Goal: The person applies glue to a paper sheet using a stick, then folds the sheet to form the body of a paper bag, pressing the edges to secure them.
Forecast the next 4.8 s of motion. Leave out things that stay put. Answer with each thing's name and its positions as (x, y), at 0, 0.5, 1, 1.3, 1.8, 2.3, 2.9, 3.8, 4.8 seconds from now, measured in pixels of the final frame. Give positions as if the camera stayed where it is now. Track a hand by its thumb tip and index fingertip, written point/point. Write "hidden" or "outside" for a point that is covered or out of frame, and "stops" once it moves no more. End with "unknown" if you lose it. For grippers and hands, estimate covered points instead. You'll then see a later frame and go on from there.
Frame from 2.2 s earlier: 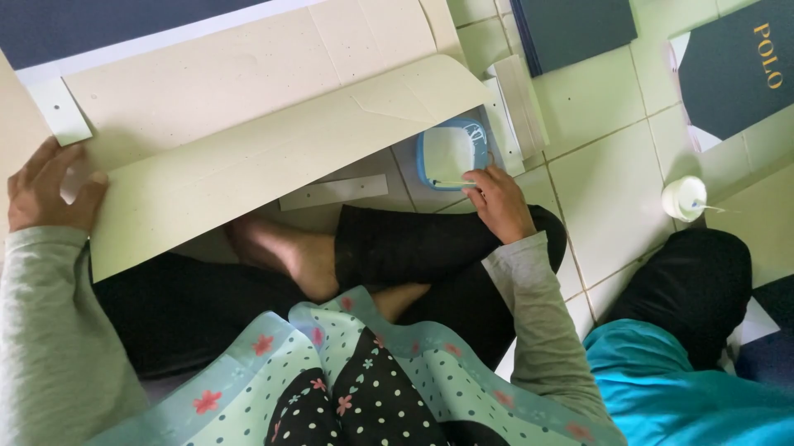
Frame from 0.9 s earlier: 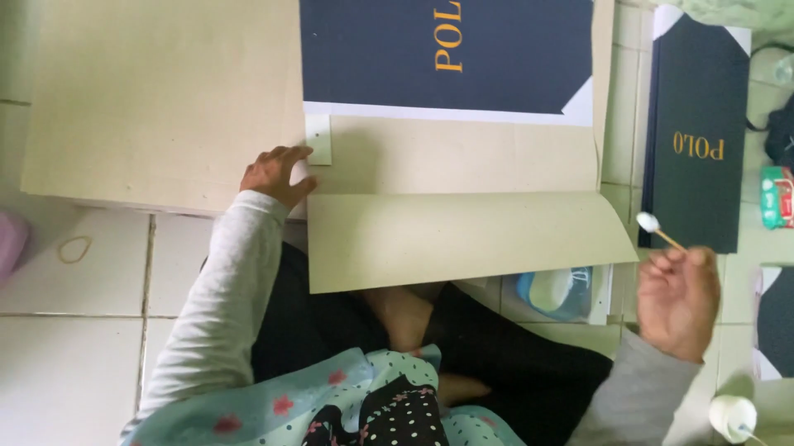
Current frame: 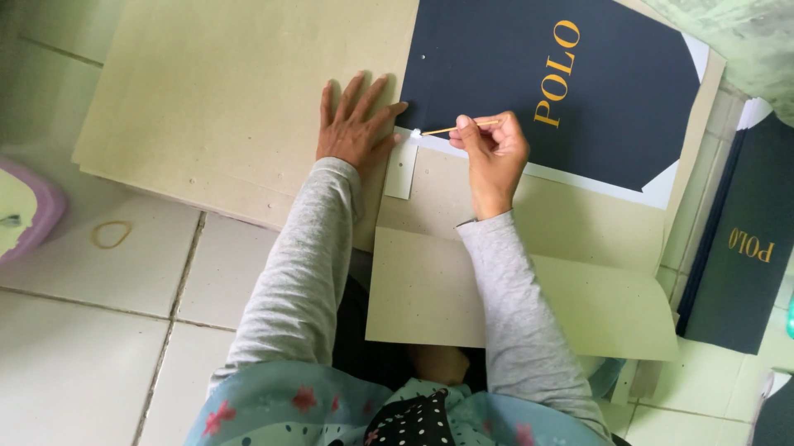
wooden glue stick with white tip: (452, 129) (513, 148) (456, 133) (478, 138) (462, 134) (431, 123) (426, 124) (513, 153) (487, 144)
left hand: (395, 141)/(404, 104) (396, 144)/(403, 105) (391, 145)/(403, 106) (389, 147)/(403, 105) (387, 143)/(403, 106) (380, 131)/(401, 106) (385, 129)/(401, 107) (395, 146)/(402, 104) (394, 149)/(400, 106)
right hand: (464, 117)/(474, 130) (528, 138)/(537, 153) (467, 122)/(480, 137) (491, 125)/(501, 140) (471, 122)/(486, 139) (440, 110)/(456, 127) (433, 110)/(450, 127) (523, 141)/(534, 160) (499, 134)/(509, 146)

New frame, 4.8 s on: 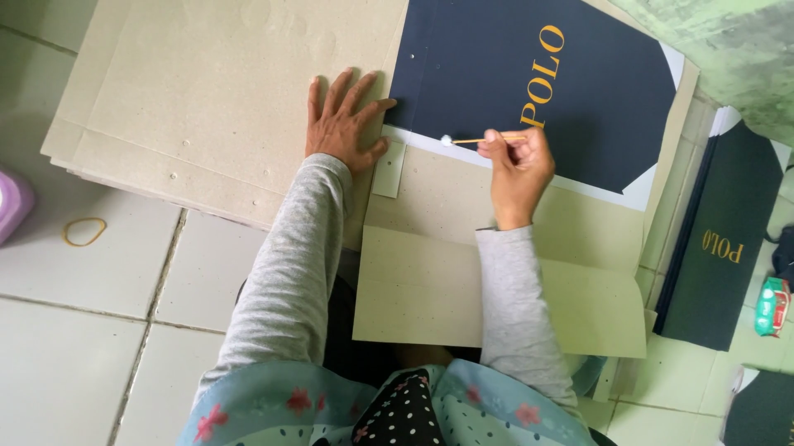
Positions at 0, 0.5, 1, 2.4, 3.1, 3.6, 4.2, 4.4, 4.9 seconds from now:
wooden glue stick with white tip: (480, 140) (482, 147) (433, 124) (477, 138) (511, 151) (490, 142) (559, 169) (519, 159) (467, 146)
right hand: (491, 130)/(501, 142) (496, 139)/(504, 152) (442, 113)/(457, 128) (485, 128)/(498, 143) (517, 143)/(525, 155) (500, 131)/(514, 148) (569, 159)/(577, 175) (526, 150)/(534, 163) (474, 136)/(486, 152)

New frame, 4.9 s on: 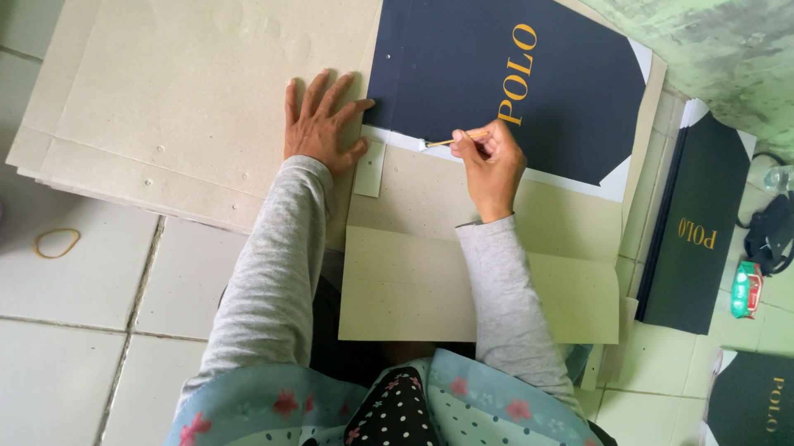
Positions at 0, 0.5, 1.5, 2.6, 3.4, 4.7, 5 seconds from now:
wooden glue stick with white tip: (450, 141) (480, 142) (441, 134) (505, 158) (508, 155) (526, 162) (481, 147)
right hand: (457, 132)/(470, 147) (491, 136)/(500, 145) (450, 126)/(459, 136) (519, 149)/(526, 160) (512, 150)/(520, 163) (530, 156)/(537, 167) (482, 142)/(490, 153)

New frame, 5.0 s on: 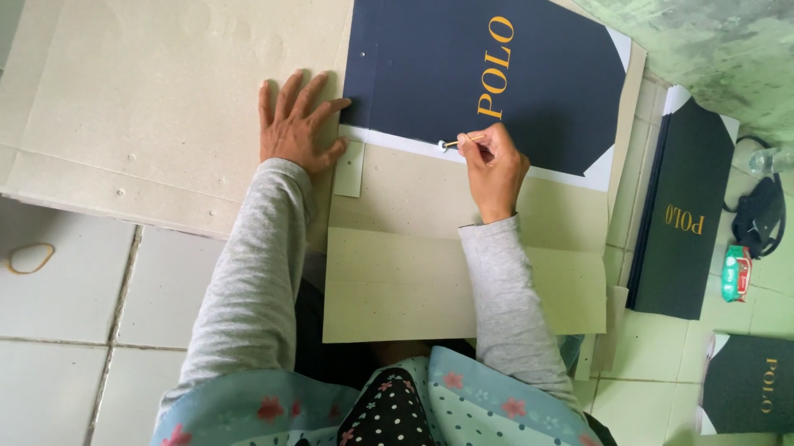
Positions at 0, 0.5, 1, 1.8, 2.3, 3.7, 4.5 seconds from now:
wooden glue stick with white tip: (462, 141) (391, 128) (376, 121) (387, 125) (357, 113) (526, 156) (574, 176)
right hand: (463, 136)/(471, 147) (389, 119)/(402, 128) (380, 111)/(394, 120) (384, 116)/(397, 123) (356, 105)/(370, 110) (536, 149)/(546, 161) (585, 170)/(592, 182)

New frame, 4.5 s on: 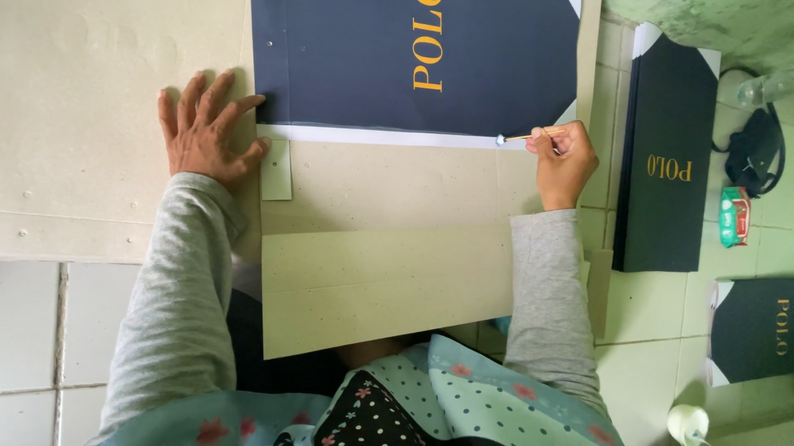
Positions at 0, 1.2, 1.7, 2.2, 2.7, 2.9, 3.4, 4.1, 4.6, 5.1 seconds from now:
wooden glue stick with white tip: (527, 136) (518, 148) (516, 142) (456, 138) (525, 148) (533, 147) (446, 133) (557, 150) (542, 148) (466, 157)
right hand: (537, 128)/(546, 140) (531, 147)/(537, 151) (525, 146)/(520, 147) (462, 134)/(471, 138) (534, 146)/(537, 151) (542, 150)/(535, 152) (457, 132)/(464, 136) (571, 149)/(578, 154) (543, 145)/(540, 160) (467, 165)/(466, 174)

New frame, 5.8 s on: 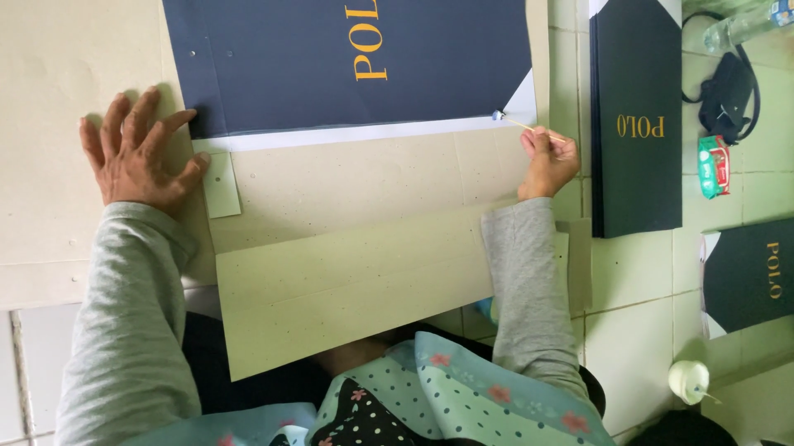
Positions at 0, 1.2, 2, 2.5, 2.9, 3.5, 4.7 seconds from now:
wooden glue stick with white tip: (527, 128) (486, 137) (493, 142) (536, 132) (554, 124) (508, 137) (532, 135)
right hand: (537, 128)/(543, 134) (498, 141)/(504, 145) (490, 151)/(488, 163) (547, 135)/(549, 139) (560, 132)/(563, 133) (516, 144)/(520, 148) (536, 156)/(535, 142)

